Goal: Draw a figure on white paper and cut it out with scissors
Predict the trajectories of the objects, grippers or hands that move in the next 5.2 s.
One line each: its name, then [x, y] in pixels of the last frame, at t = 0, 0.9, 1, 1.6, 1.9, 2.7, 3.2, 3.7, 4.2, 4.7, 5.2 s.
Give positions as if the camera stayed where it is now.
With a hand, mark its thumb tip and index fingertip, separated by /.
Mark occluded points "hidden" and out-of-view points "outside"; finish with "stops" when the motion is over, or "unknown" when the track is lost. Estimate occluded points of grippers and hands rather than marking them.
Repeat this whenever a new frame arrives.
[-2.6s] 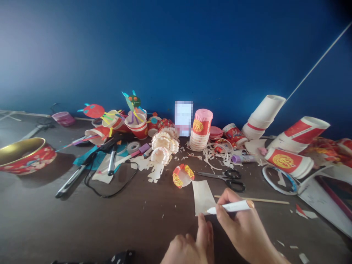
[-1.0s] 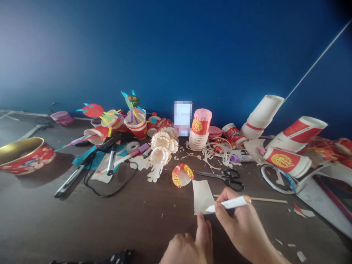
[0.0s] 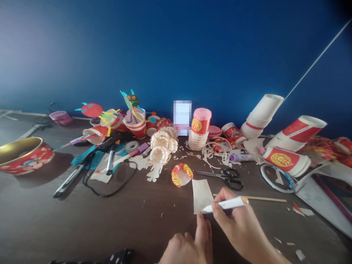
white marker with orange end: [225, 205] [227, 204] [231, 201] stops
left hand: [194, 238]/[202, 217] [194, 239]/[201, 218] [196, 239]/[203, 219] [201, 241]/[204, 217] [202, 242]/[203, 216] [205, 243]/[203, 217] [204, 242]/[203, 216] [203, 242]/[203, 217] [204, 242]/[203, 216] [203, 241]/[203, 217] [201, 240]/[203, 216]
right hand: [214, 201]/[218, 212] [215, 201]/[220, 212] [218, 199]/[222, 210] stops

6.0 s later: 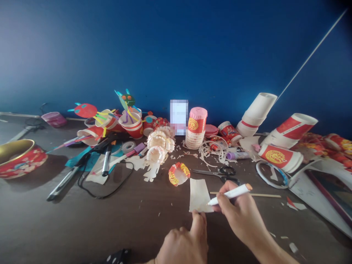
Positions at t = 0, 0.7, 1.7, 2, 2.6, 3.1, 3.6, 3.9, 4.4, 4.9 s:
white marker with orange end: [230, 194] [226, 197] [227, 195] [225, 196] [228, 195] [229, 195] [228, 197] [230, 198] [225, 199] [223, 200]
right hand: [218, 193]/[221, 203] [215, 195]/[219, 205] [216, 193]/[219, 204] [215, 195]/[218, 204] [218, 195]/[221, 204] [217, 194]/[221, 204] [217, 195]/[222, 205] [216, 194]/[221, 206] [213, 198]/[218, 208] [211, 198]/[216, 208]

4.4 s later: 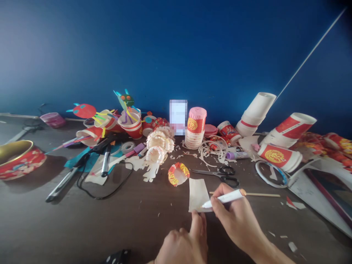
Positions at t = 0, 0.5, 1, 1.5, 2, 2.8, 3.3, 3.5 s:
white marker with orange end: [224, 199] [222, 200] [221, 201] [226, 196] [224, 198] [237, 187] stops
left hand: [198, 239]/[200, 215] [198, 237]/[200, 214] [197, 236]/[199, 214] [195, 238]/[200, 215] [197, 238]/[200, 215] [196, 236]/[202, 217] [195, 213]/[202, 205] [185, 190]/[193, 184]
right hand: [212, 198]/[217, 208] [210, 198]/[215, 208] [210, 200]/[215, 210] [215, 194]/[219, 205] [213, 196]/[217, 205] [227, 181]/[233, 192] [226, 180]/[230, 188] [231, 179]/[229, 186]

